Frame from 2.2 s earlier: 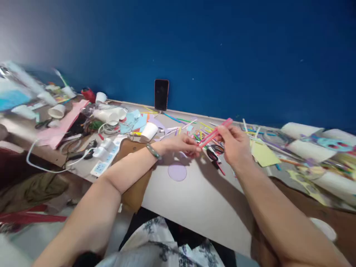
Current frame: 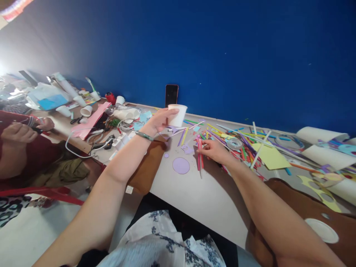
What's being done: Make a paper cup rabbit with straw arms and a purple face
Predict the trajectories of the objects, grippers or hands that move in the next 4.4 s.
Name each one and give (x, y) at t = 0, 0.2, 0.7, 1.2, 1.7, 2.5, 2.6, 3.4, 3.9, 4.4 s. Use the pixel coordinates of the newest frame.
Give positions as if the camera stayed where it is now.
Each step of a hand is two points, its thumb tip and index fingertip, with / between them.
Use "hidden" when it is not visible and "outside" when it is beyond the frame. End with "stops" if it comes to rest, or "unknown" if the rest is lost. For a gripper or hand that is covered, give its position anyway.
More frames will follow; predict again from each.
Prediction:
white paper cup: (177, 115) (166, 146) (141, 140) (147, 140) (153, 140) (189, 125) (186, 127) (177, 117) (188, 124) (187, 126)
black-handled scissors: (214, 151) (214, 151) (214, 151) (214, 151) (214, 151) (214, 151) (214, 151) (224, 142) (206, 146) (204, 149)
purple paper rabbit face with yellow ears: hidden hidden (162, 153) (157, 150) (171, 155) stops
left hand: (179, 111)/(178, 113) (172, 150)/(171, 144) (142, 136)/(153, 136) unknown
right hand: (196, 150)/(197, 148) (197, 151)/(197, 144) (185, 160)/(181, 156) (156, 179)/(152, 159) (173, 183)/(169, 164) (229, 129)/(228, 128) (243, 126)/(241, 129) (224, 145)/(227, 151) (208, 147)/(210, 148) (231, 140)/(232, 142)

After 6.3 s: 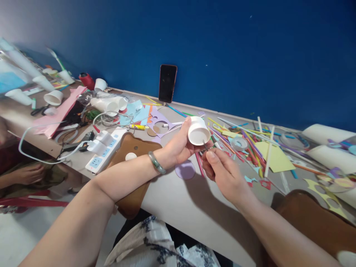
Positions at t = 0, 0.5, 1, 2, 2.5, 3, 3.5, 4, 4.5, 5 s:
white paper cup: (199, 131) (201, 132) (200, 133) (199, 129) (199, 130) (196, 121) (197, 125) (200, 129) (207, 146) (217, 140)
black thread snips: (206, 154) (207, 157) (209, 158) (206, 149) (205, 149) (211, 158) (214, 146) (214, 147) (225, 146) (236, 146)
left hand: (190, 116)/(206, 126) (192, 117)/(209, 128) (193, 118)/(209, 129) (205, 124)/(189, 118) (204, 126)/(189, 119) (201, 117)/(197, 112) (201, 118)/(200, 118) (211, 123)/(203, 119) (209, 125)/(212, 148) (205, 124)/(201, 142)
right hand: (207, 150)/(206, 163) (204, 147)/(205, 164) (204, 146)/(203, 160) (204, 147)/(207, 161) (203, 146)/(206, 160) (207, 144)/(202, 159) (212, 150)/(218, 156) (211, 150)/(217, 154) unknown

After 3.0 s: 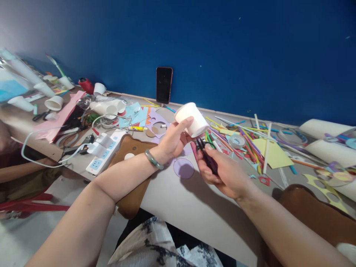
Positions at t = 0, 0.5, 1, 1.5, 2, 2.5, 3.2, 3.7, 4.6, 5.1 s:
white paper cup: (192, 120) (193, 124) (196, 128) (204, 145) (213, 139) (216, 136) (207, 139) (202, 137) (208, 145) (209, 150)
black thread snips: (207, 156) (210, 144) (210, 145) (220, 144) (231, 143) (227, 143) (224, 145) (235, 150) stops
left hand: (195, 117)/(193, 112) (195, 117)/(196, 118) (204, 121)/(199, 118) (204, 124)/(209, 146) (200, 123)/(198, 141) (208, 140)/(210, 141) (218, 152)/(213, 130) (210, 147)/(210, 128) (209, 154)/(221, 137) (212, 161)/(226, 138)
right hand: (203, 142)/(199, 157) (208, 149)/(215, 154) (207, 148)/(214, 152) unknown

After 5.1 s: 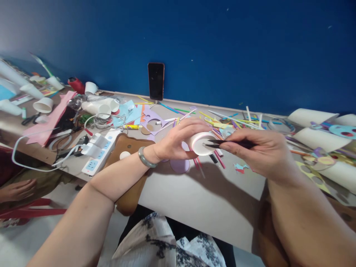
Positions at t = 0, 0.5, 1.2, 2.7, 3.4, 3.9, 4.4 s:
white paper cup: (202, 143) (201, 137) (200, 138) (197, 133) (200, 136) stops
left hand: (205, 154)/(217, 130) (205, 149)/(210, 124) (202, 145)/(211, 126) (208, 145)/(205, 120) (210, 152)/(208, 124) stops
right hand: (219, 143)/(225, 148) (220, 142)/(227, 144) (218, 144)/(225, 147) (218, 145)/(221, 141) (218, 149)/(222, 148) (217, 148)/(222, 147) (214, 149)/(219, 147)

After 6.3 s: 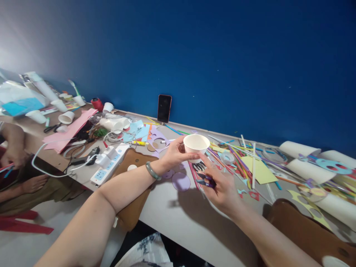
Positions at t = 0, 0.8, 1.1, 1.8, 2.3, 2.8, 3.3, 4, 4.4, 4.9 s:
black thread snips: (206, 180) (232, 168) (213, 168) (210, 161) (209, 161) (208, 160) (207, 160) (206, 161) stops
left hand: (201, 157)/(195, 141) (202, 160)/(192, 139) (201, 152)/(187, 136) (202, 155)/(188, 139) (203, 159)/(189, 135) (204, 156)/(193, 146) (203, 157)/(196, 152) (203, 157)/(193, 156) stops
right hand: (205, 177)/(195, 155) (221, 165)/(220, 167) (206, 172)/(207, 169) (210, 167)/(211, 158) (211, 168)/(212, 161) (212, 166)/(213, 162) (212, 167)/(213, 164) (215, 169)/(213, 165) (208, 168)/(207, 165) (207, 167)/(206, 162)

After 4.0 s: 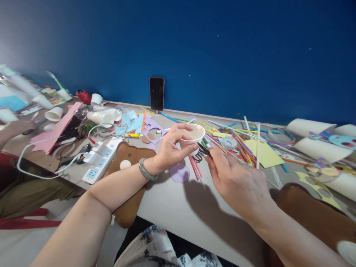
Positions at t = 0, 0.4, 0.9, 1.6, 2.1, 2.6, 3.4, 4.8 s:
white paper cup: (191, 138) (190, 136) (189, 134) (188, 134) (188, 134) (188, 133) (189, 132) (196, 144)
black thread snips: (204, 150) (204, 151) (202, 149) (201, 148) (201, 148) (203, 149) (205, 145) (215, 151)
left hand: (200, 146)/(190, 145) (198, 146)/(191, 146) (195, 144)/(192, 146) (195, 143)/(191, 144) (195, 142)/(191, 143) (190, 142)/(190, 143) (195, 142)/(194, 141) (199, 144)/(196, 139)
right hand: (215, 158)/(213, 154) (207, 157)/(206, 154) (206, 156)/(205, 150) (202, 153)/(200, 149) (203, 153)/(202, 148) (202, 151)/(199, 151) (208, 151)/(204, 145) (212, 156)/(218, 163)

